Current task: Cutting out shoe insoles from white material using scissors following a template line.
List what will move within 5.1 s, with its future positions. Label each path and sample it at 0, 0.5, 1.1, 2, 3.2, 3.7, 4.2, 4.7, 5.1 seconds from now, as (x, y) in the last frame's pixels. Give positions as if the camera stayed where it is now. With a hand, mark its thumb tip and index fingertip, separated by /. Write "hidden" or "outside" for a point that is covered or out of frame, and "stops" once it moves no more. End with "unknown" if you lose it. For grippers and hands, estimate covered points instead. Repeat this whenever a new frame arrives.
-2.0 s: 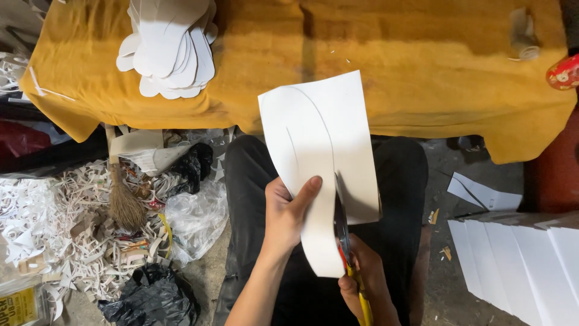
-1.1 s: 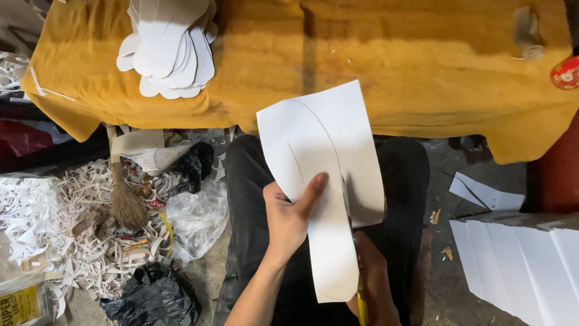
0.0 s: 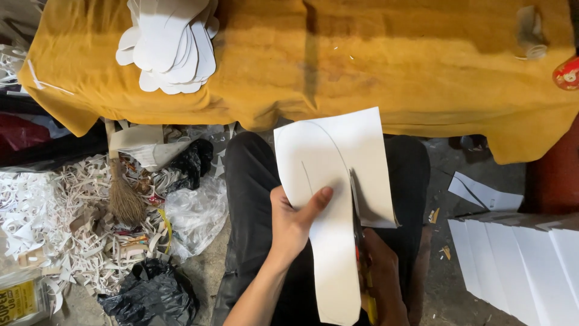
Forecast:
white insole sheet: (332, 201) (331, 213) (324, 216) (327, 218) (321, 234) (315, 242) (307, 252) (310, 253) (304, 248)
scissors with yellow and red handles: (360, 240) (361, 240) (363, 242) (367, 244) (376, 247) (379, 246) (385, 247) (388, 247) (397, 243)
left hand: (330, 189)/(326, 200) (333, 188)/(323, 206) (335, 191)/(308, 219) (337, 202)/(317, 230) (336, 203)/(312, 229) (340, 211)/(306, 233) (342, 219)/(294, 222) (348, 228)/(349, 233) (343, 221)/(303, 226)
right hand: (358, 233)/(373, 259) (360, 237)/(362, 260) (345, 265)/(353, 249) (350, 273)/(358, 252) (356, 280)/(365, 250) (358, 286)/(369, 242) (361, 288)/(375, 243) (364, 289)/(378, 242) (369, 274)/(384, 236)

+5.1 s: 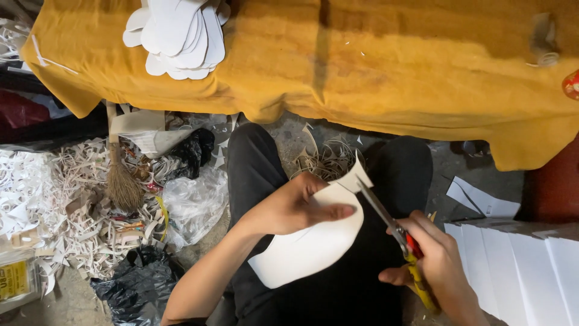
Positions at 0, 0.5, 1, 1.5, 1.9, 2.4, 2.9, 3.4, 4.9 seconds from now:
white insole sheet: (312, 240) (320, 224) (265, 213) (265, 216) (267, 216) (258, 215) (268, 210) (257, 208) (258, 198)
scissors with yellow and red handles: (402, 241) (397, 198) (352, 220) (354, 227) (355, 228) (356, 232) (357, 231) (360, 231) (371, 237)
left hand: (353, 215)/(312, 218) (278, 191)/(311, 196) (322, 202)/(326, 203) (334, 191)/(344, 219) (338, 187)/(345, 225) (329, 184)/(344, 208) (332, 185)/(345, 209) (337, 187)/(349, 216) (346, 201)/(345, 228)
right hand: (372, 271)/(389, 233) (372, 201)/(372, 223) (332, 225)/(326, 219) (339, 249)/(347, 235) (336, 252)/(345, 231) (334, 261)/(344, 221) (335, 258)/(348, 232) (337, 256)/(351, 236) (347, 273)/(362, 229)

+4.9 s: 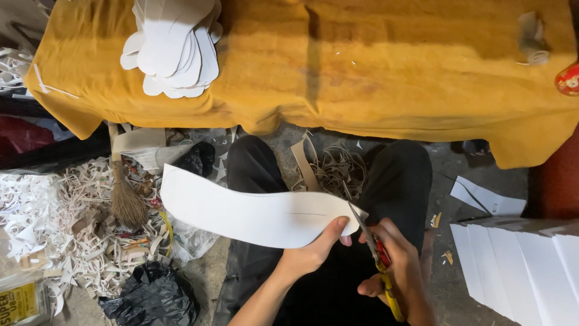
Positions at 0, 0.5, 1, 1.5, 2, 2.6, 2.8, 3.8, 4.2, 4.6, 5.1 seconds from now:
white insole sheet: (258, 216) (270, 214) (259, 220) (260, 212) (259, 202) (296, 184) (333, 194) (319, 186) (318, 190) (325, 194) (326, 197)
scissors with yellow and red handles: (374, 248) (371, 247) (369, 250) (373, 253) (376, 253) (391, 233) (375, 237) (364, 260) stops
left hand: (345, 214)/(346, 242) (346, 209)/(357, 235) (346, 214)/(350, 239) (346, 219)/(341, 247) (346, 222)/(338, 250) (351, 242)/(341, 254) (340, 234)/(341, 210) (327, 217)/(319, 197) (331, 217)/(318, 189) (337, 221)/(324, 193) (336, 220)/(322, 188)
right hand: (351, 287)/(364, 240) (363, 283)/(354, 245) (363, 286)/(353, 247) (360, 294)/(359, 249) (357, 288)/(370, 252) (373, 242)/(367, 234) (354, 238)/(359, 249) (359, 284)/(357, 270) (359, 292)/(362, 278) (365, 292)/(364, 277) (359, 291)/(366, 288)

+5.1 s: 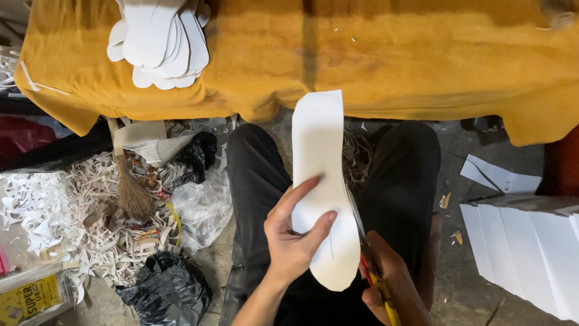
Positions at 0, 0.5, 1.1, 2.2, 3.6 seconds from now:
white insole sheet: (322, 188) (303, 177) (313, 185) (326, 197) (328, 203)
scissors with yellow and red handles: (365, 251) (364, 252) (366, 251) (370, 264) (375, 263)
left hand: (333, 212)/(317, 179) (318, 205)/(299, 175) (328, 210)/(308, 177) (334, 217)/(317, 177) (339, 223)/(318, 186)
right hand: (358, 288)/(368, 280) (368, 293)/(356, 265) (365, 292)/(363, 271) (362, 276)/(366, 276) (359, 267)/(376, 282)

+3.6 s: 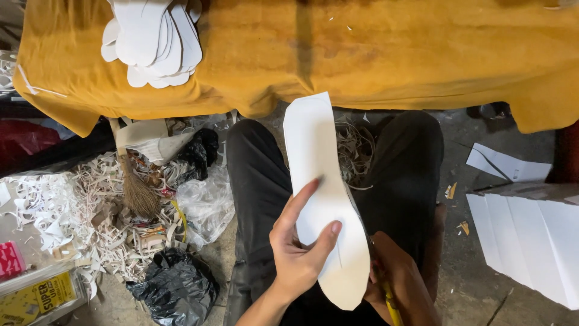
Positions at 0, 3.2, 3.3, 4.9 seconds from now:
white insole sheet: (324, 199) (340, 225) (341, 227) (346, 238)
left hand: (336, 220)/(313, 183) (341, 195)/(325, 177) (342, 199)/(327, 179) (339, 179)/(329, 171)

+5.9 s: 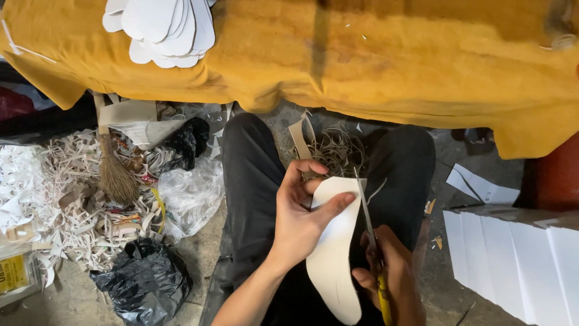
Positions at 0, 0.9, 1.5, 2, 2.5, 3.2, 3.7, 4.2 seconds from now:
white insole sheet: (333, 246) (309, 252) (304, 259) (292, 242) (288, 188) (275, 191) (283, 171) (288, 161)
scissors with yellow and red handles: (373, 243) (383, 250) (386, 248) (382, 239) (363, 239) (370, 244) (384, 247) (381, 249)
left hand: (352, 195)/(326, 178) (350, 213)/(327, 180) (357, 226)/(344, 188) (277, 203)/(287, 206) (349, 197)/(351, 205) (348, 205)/(349, 200) (352, 207)/(350, 209) (334, 195)/(330, 216)
right hand: (353, 263)/(366, 254) (360, 281)/(376, 242) (364, 284)/(381, 240) (356, 261)/(372, 245) (351, 240)/(354, 239) (350, 259)/(361, 249) (362, 282)/(377, 245) (359, 280)/(383, 257)

